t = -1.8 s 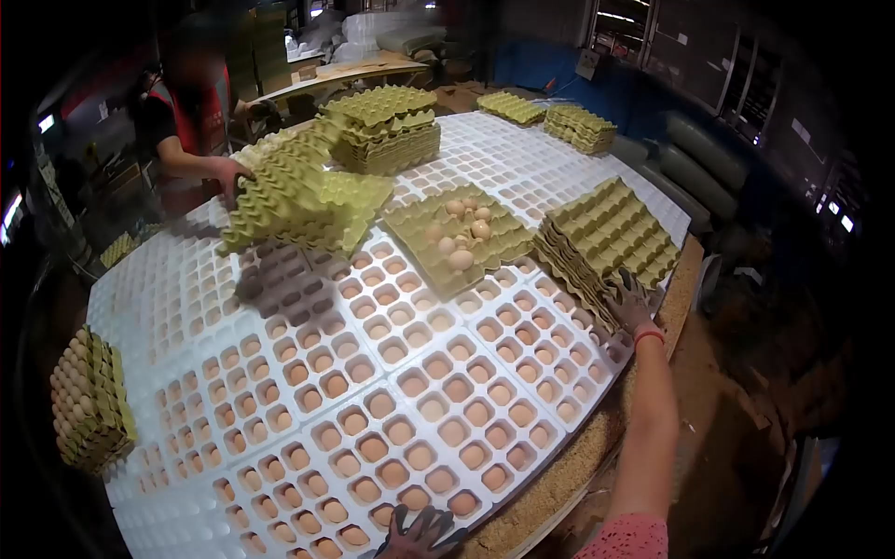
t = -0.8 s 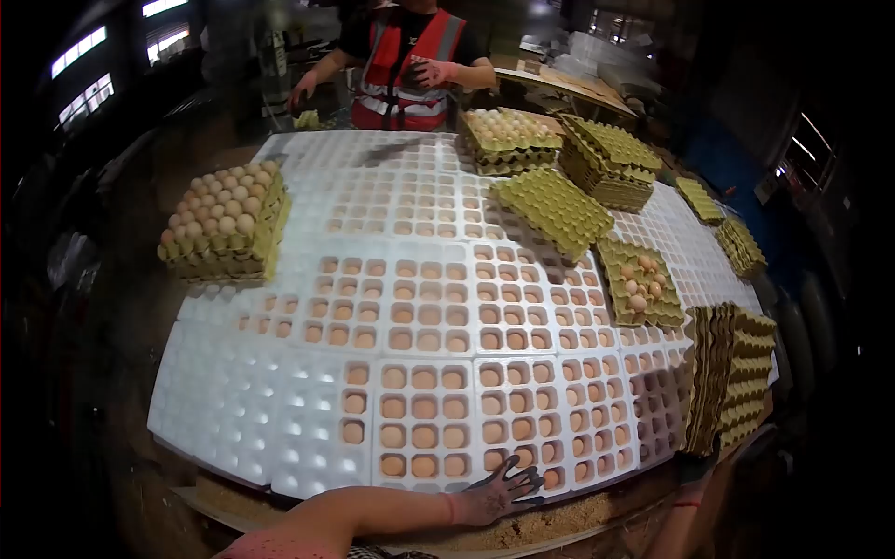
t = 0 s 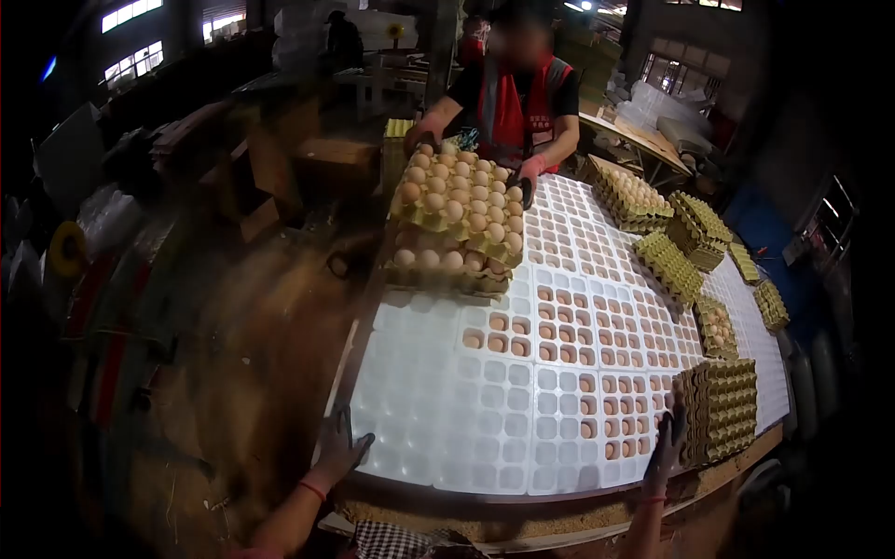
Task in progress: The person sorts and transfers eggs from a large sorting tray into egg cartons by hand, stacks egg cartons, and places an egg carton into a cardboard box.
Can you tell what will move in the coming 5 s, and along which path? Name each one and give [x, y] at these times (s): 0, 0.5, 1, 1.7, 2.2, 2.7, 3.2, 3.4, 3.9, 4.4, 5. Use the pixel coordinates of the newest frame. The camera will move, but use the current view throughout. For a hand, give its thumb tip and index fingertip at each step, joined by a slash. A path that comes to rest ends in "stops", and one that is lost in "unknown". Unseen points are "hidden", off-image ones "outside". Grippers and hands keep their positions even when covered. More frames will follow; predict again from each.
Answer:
green pulp egg carton: [447, 260] [447, 260] [453, 227] [428, 423] [419, 423] stops
pale egg: hidden hidden hidden [392, 417] [411, 421] stops
pale egg: hidden hidden hidden hidden [486, 474] [504, 448] [536, 412] [554, 405] [517, 401] stops
light brown egg: hidden hidden hidden hidden hidden hidden hidden hidden [507, 376] [507, 363] [507, 347]
left hand: [368, 436]/[343, 408] [372, 237]/[380, 230] [406, 200]/[408, 192] [398, 513]/[416, 505] [453, 499]/[465, 471] [465, 456]/[460, 443] [504, 451]/[505, 423] [536, 410]/[537, 395] [507, 341]/[512, 322] [470, 385]/[480, 356] [446, 384]/[456, 363]
right hand: [668, 421]/[679, 404] [517, 237]/[516, 237] [506, 214]/[498, 224] [434, 357]/[430, 345] [483, 491]/[480, 472] [507, 462]/[509, 433] [540, 426]/[556, 401] [558, 408]/[567, 392] [544, 375]/[550, 354] [501, 407]/[504, 383] [504, 356]/[509, 340]

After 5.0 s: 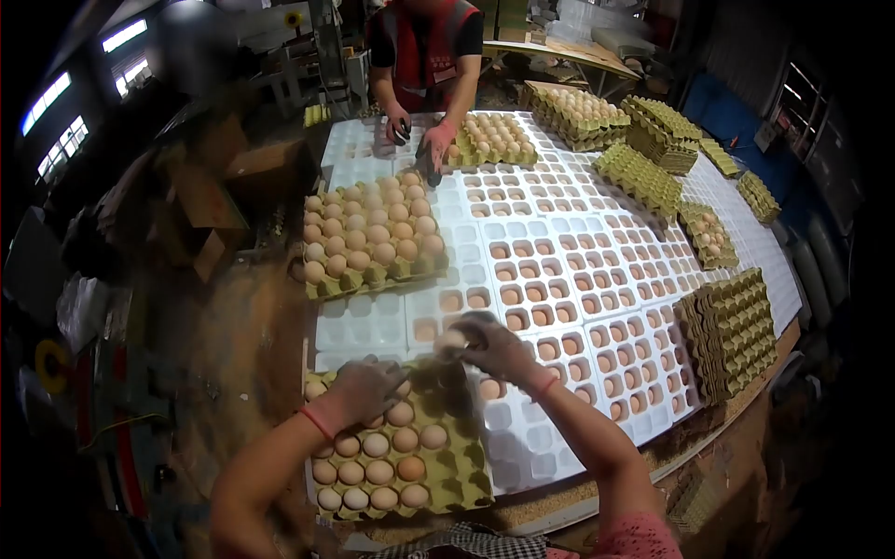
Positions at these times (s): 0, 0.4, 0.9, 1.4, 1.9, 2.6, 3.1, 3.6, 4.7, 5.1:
light brown egg: [453, 341] [486, 229] hidden hidden hidden hidden hidden hidden hidden hidden
light brown egg: [400, 387] [403, 295] [438, 265] hidden hidden hidden hidden hidden hidden hidden
light brown egg: hidden hidden hidden hidden [370, 388] [442, 386] [534, 256] hidden hidden hidden
light brown egg: hidden hidden hidden hidden hidden [328, 418] [414, 437] [539, 238] hidden hidden
left hand: [399, 397]/[405, 370] [402, 319]/[403, 286] [443, 255]/[449, 245] [509, 231]/[515, 210] [340, 394]/[336, 358] [349, 425]/[343, 399] [415, 445]/[417, 412] [533, 245]/[534, 222] [418, 291]/[422, 267] [248, 511]/[230, 495]
right hand: [450, 354]/[455, 330] [473, 240]/[479, 228] [459, 232]/[463, 223] [504, 309]/[508, 292] [386, 391]/[372, 374] [436, 416]/[425, 376] [528, 269]/[535, 251] [572, 198]/[572, 196] [580, 219]/[587, 213] [517, 248]/[515, 231]

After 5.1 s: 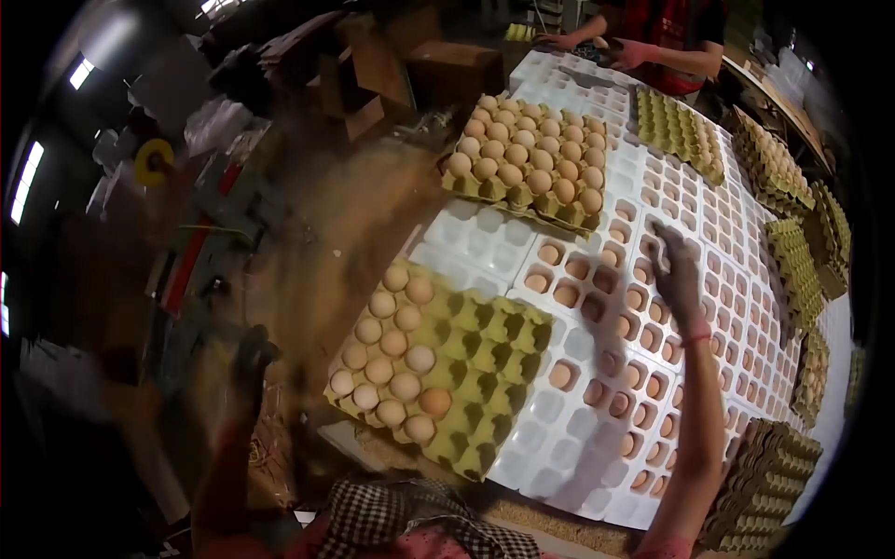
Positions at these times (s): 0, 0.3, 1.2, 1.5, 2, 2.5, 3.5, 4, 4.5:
light brown egg: [420, 291] [447, 315] [538, 392] [567, 416] [581, 418] hidden hidden hidden hidden
pale egg: [382, 303] [382, 303] [385, 304] [401, 307] hidden hidden hidden hidden hidden
light brown egg: [420, 428] [420, 428] [420, 428] [420, 428] [420, 428] [420, 428] [527, 474] [579, 490] hidden
left hand: [259, 351]/[254, 329] [331, 322]/[325, 291] [364, 309]/[384, 286] [376, 320]/[398, 291] [595, 395]/[609, 374] [440, 335]/[456, 300] [364, 393]/[388, 369] [497, 486]/[517, 476] [379, 400]/[390, 373]
right hand: [670, 255]/[677, 237] [413, 299]/[411, 272] [394, 354]/[402, 336] [552, 429]/[581, 416] [586, 444]/[606, 428] [519, 454]/[527, 437] [395, 425]/[403, 405] [567, 496]/[587, 482] [480, 449]/[488, 428]

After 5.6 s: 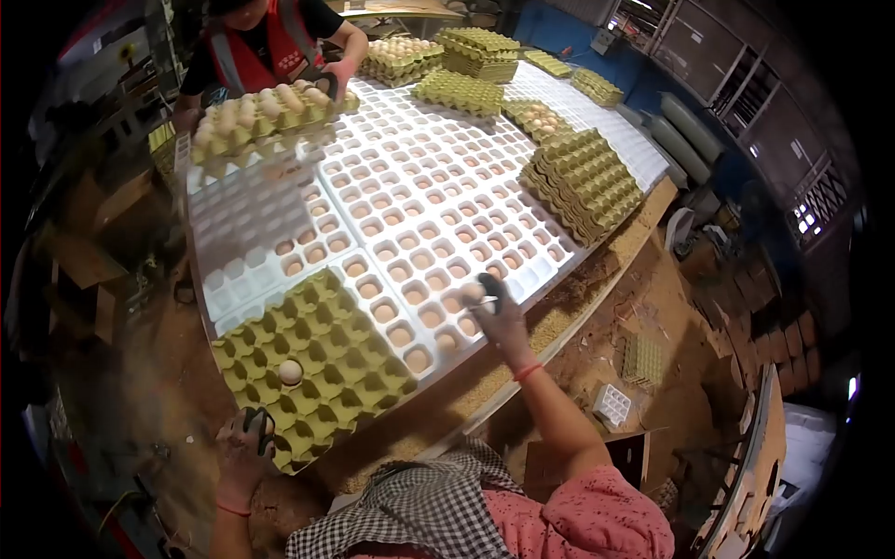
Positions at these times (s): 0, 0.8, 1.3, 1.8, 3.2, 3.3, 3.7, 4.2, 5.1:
green pulp egg carton: [310, 368] [310, 368] [310, 368] [290, 382] [494, 149] [470, 176] [448, 173] [599, 124] [593, 174]
pale egg: [289, 372] [289, 372] [289, 372] [341, 287] [613, 133] [572, 112] hidden hidden hidden
left hand: [269, 446]/[259, 411] [554, 259]/[553, 240] [301, 356]/[275, 337] [218, 420]/[204, 416] [490, 149]/[481, 148] [458, 179]/[448, 179] [444, 190]/[428, 194] [595, 161]/[582, 151] [265, 406]/[232, 428]
right hand: [458, 303]/[470, 281] [572, 279]/[572, 262] [418, 326]/[400, 303] [355, 301]/[348, 263] [617, 130]/[613, 122] [579, 112]/[575, 106] [546, 95]/[554, 96] [611, 161]/[610, 134] [557, 140]/[558, 118]

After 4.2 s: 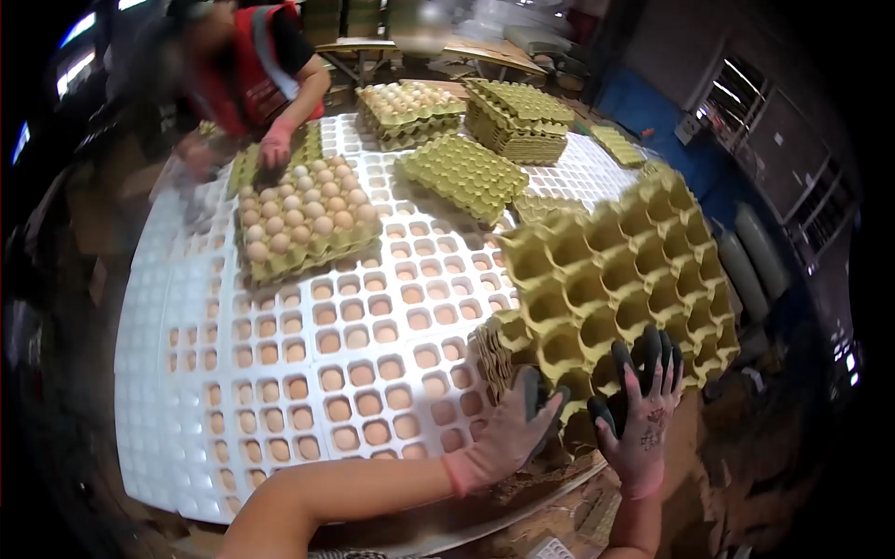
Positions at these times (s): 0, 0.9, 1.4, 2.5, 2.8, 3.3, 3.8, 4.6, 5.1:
green pulp egg carton: [615, 300] [583, 367] stops
green pulp egg carton: [305, 210] [305, 210] [307, 219] [281, 427] stops
pale egg: hidden hidden [268, 237] [222, 451] [217, 457] [216, 458] [199, 464] [167, 502] hidden
light brown egg: hidden hidden [287, 228] [248, 452] [234, 461] [251, 461] [341, 475] [183, 494] hidden
left hand: [550, 399]/[541, 366] [129, 458]/[110, 456] [234, 270]/[235, 258] [212, 469]/[206, 440] [232, 505]/[222, 475] [219, 468]/[208, 429] [199, 478]/[184, 440] [165, 495]/[157, 476] [186, 469]/[172, 438]
right hand: [582, 411]/[611, 352] [507, 329]/[522, 287] [368, 194]/[388, 187] [353, 466]/[368, 436] [279, 499]/[253, 479] [252, 489]/[240, 455] [326, 498]/[335, 474] [176, 503]/[169, 483] [270, 503]/[254, 482]

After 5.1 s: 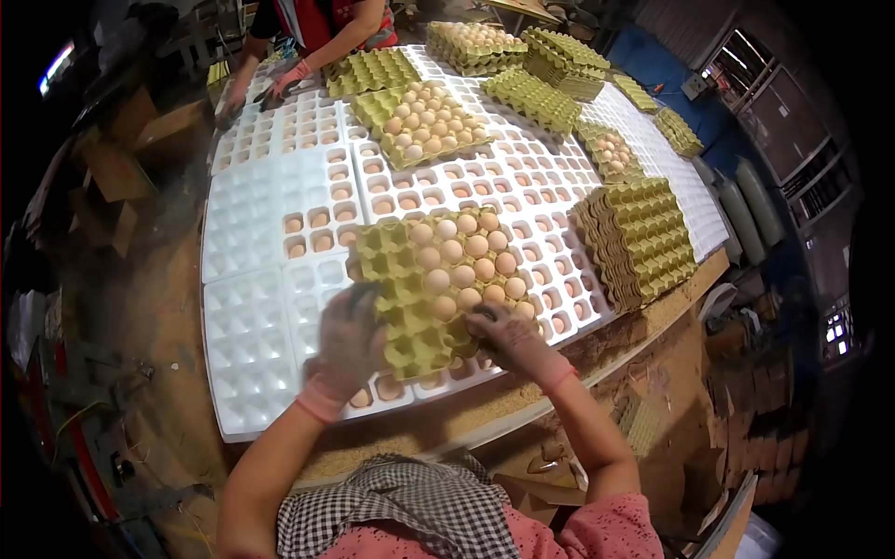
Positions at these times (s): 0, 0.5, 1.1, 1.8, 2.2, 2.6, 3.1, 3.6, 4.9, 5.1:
green pulp egg carton: [445, 286] [445, 286] [445, 286] [445, 286] [445, 286] [445, 286] [445, 286] [445, 286] [362, 329] [367, 326]
pale egg: [438, 279] [403, 270] [311, 301] hidden hidden hidden hidden hidden hidden hidden
light brown egg: hidden [476, 293] [408, 301] hidden hidden hidden hidden hidden hidden hidden
pale egg: hidden hidden hidden [420, 233] [420, 233] [405, 244] [383, 261] [248, 332] hidden hidden
left hand: [381, 327]/[374, 287] [431, 278]/[418, 255] [327, 315]/[306, 291] [290, 278]/[283, 250] [406, 256]/[399, 216] [423, 221]/[414, 197] [382, 277]/[372, 237] [257, 342]/[236, 317] [312, 393]/[283, 353] [364, 390]/[342, 348]
right hand: [477, 338]/[467, 314] [477, 306]/[480, 283] [421, 314]/[407, 284] [308, 260]/[306, 243] [443, 258]/[437, 232] [451, 223]/[454, 212] [472, 224]/[467, 209] [281, 276]/[273, 264] [448, 322]/[456, 289] [460, 363]/[450, 339]

